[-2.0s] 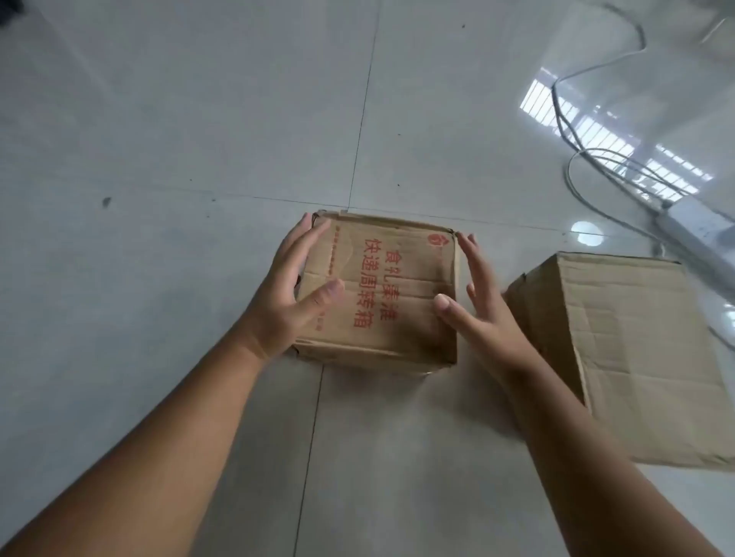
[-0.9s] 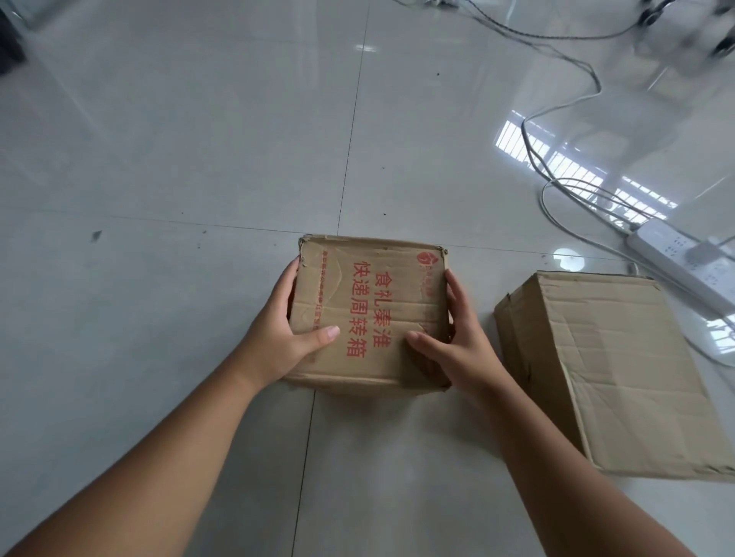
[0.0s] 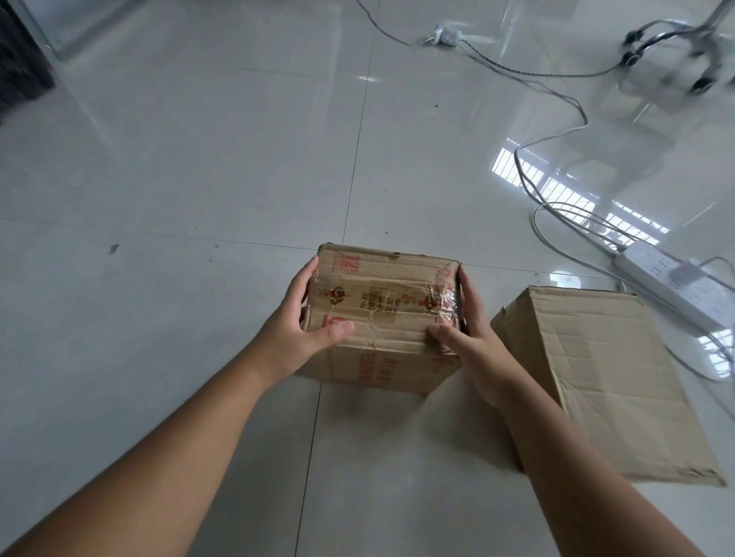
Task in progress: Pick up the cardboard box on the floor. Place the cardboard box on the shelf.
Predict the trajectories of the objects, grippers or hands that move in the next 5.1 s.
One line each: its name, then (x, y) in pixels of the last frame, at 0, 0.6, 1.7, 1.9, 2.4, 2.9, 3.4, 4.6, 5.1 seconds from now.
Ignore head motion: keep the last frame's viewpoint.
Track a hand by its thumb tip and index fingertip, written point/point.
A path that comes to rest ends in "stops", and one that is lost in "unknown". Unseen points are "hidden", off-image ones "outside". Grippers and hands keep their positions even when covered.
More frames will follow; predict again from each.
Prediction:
cardboard box with red print: (382, 316) (395, 312) (386, 316) (386, 316) (387, 316) (412, 239) hidden hidden hidden
left hand: (351, 325)/(320, 256) (350, 311)/(319, 262) (360, 374)/(325, 284) (360, 373)/(326, 280) (361, 375)/(327, 282) (378, 330)/(313, 202) unknown
right hand: (430, 331)/(453, 268) (443, 324)/(485, 268) (415, 389)/(452, 302) (416, 388)/(451, 302) (415, 384)/(451, 301) (465, 335)/(494, 230) unknown

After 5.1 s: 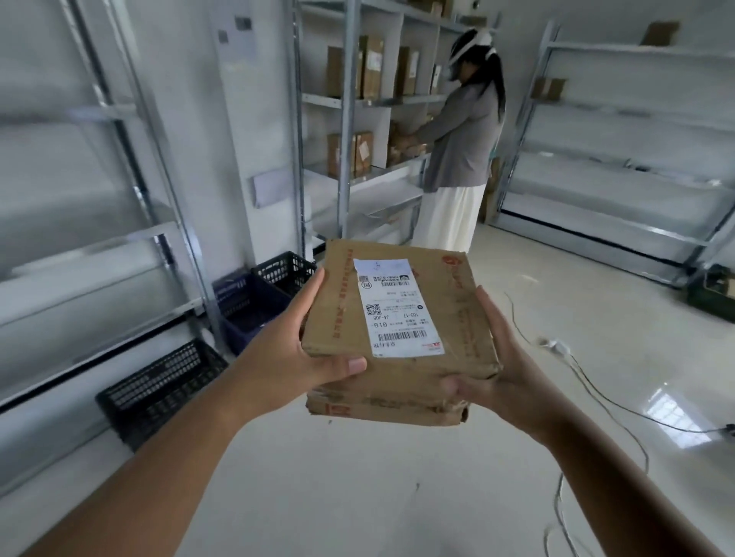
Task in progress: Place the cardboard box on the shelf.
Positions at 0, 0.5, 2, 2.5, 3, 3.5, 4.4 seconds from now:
cardboard box with red print: (397, 327) (164, 284) outside outside (67, 90) (64, 76) (54, 70)
left hand: (370, 368)/(325, 259) (84, 324)/(27, 216) outside outside (30, 76)/outside (33, 60)/(8, 34) (24, 46)/(15, 33)
right hand: (437, 389)/(453, 285) (208, 330)/(231, 218) (34, 128)/(37, 64) (31, 81)/(51, 39) (92, 70)/(97, 44) (85, 59)/(89, 40) (70, 48)/(75, 40)

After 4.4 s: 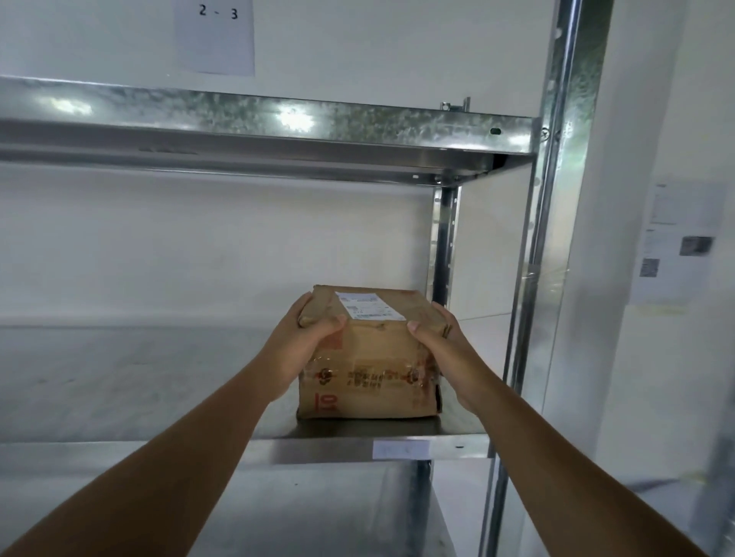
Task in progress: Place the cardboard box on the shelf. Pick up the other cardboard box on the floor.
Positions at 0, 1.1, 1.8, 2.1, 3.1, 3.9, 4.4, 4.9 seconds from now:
left hand: (344, 324)/(340, 307) (318, 312)/(292, 258) (172, 368)/(143, 230) (17, 525)/(1, 245) unknown
right hand: (409, 326)/(423, 304) (408, 307)/(432, 261) (272, 360)/(334, 231) (181, 535)/(321, 225) unknown

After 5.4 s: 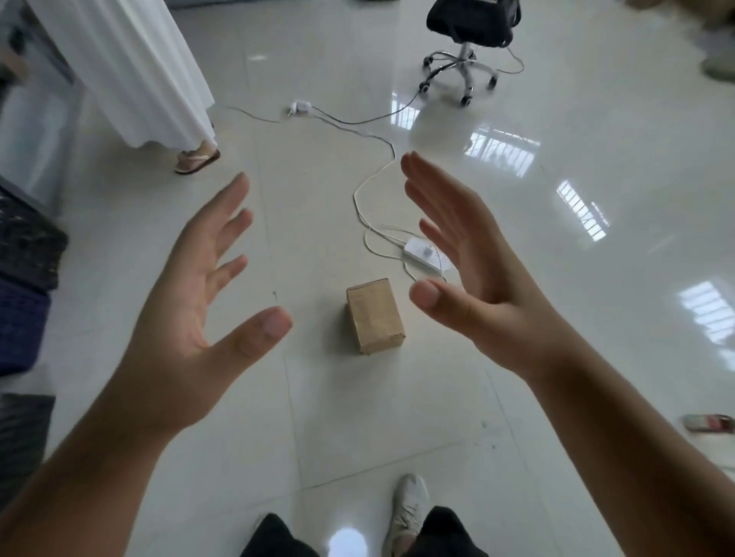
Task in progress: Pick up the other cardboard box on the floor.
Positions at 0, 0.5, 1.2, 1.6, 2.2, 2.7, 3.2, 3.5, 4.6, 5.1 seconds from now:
plain cardboard box marked 1364: (374, 316) (374, 316) (374, 316) (374, 316) (374, 315) (375, 313) (378, 300) (380, 302) stops
left hand: (286, 308)/(252, 188) (338, 217)/(317, 178) (367, 293)/(351, 276) (368, 312)/(350, 298) (370, 321)/(350, 300) (371, 321)/(353, 299) (359, 297)/(357, 286) (367, 308)/(358, 286) (379, 333)/(354, 303) (378, 333)/(356, 303)
right hand: (398, 276)/(412, 168) (393, 214)/(403, 165) (390, 288)/(390, 267) (385, 310)/(392, 287) (386, 321)/(389, 298) (387, 322)/(391, 296) (399, 294)/(393, 281) (397, 300)/(391, 286) (391, 326)/(395, 295) (395, 330)/(396, 297)

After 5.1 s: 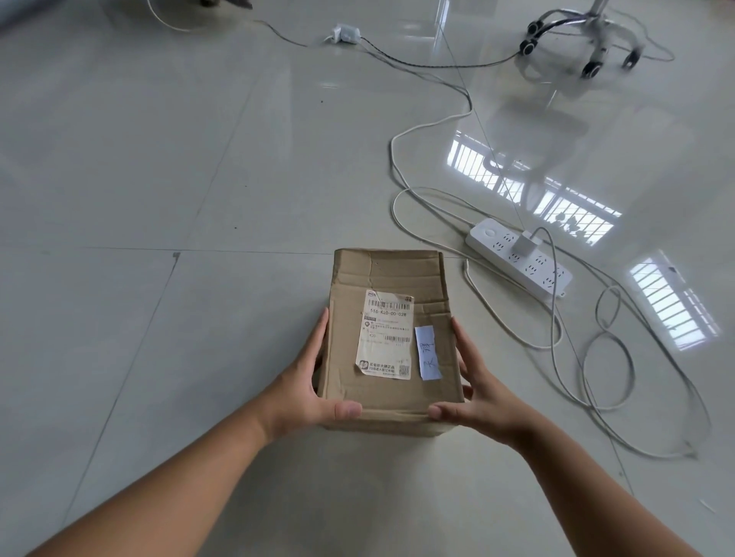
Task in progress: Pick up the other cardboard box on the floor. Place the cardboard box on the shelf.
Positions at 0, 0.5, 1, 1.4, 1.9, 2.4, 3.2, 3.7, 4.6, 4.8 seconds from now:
plain cardboard box marked 1364: (390, 339) (391, 341) (389, 340) (388, 339) (384, 332) (358, 203) hidden hidden hidden hidden
right hand: (426, 418)/(447, 317) (432, 448)/(452, 325) (423, 430)/(450, 323) (424, 426)/(448, 322) (418, 417)/(444, 311) (450, 386)/(475, 197) unknown

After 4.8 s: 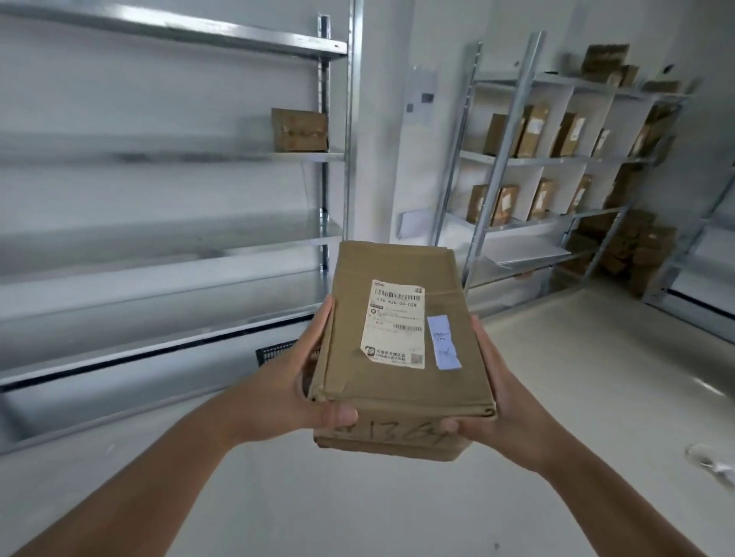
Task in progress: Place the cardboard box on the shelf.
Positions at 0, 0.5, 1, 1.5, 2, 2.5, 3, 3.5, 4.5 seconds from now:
plain cardboard box marked 1364: (400, 348) (349, 279) (374, 214) (323, 192) (324, 186) (324, 184) (312, 196) stops
left hand: (363, 420)/(335, 292) (313, 328)/(294, 237) (364, 241)/(329, 179) (313, 200)/(283, 160) (317, 193)/(296, 163) (319, 192)/(302, 169) (309, 205)/(297, 186) (307, 209)/(303, 189) (305, 207)/(296, 188)
right hand: (436, 427)/(463, 308) (379, 332)/(396, 247) (400, 244)/(408, 187) (346, 207)/(348, 170) (342, 198)/(344, 171) (337, 190)/(336, 172) (323, 206)/(324, 189) (322, 213)/(318, 199) (319, 210)/(319, 197)

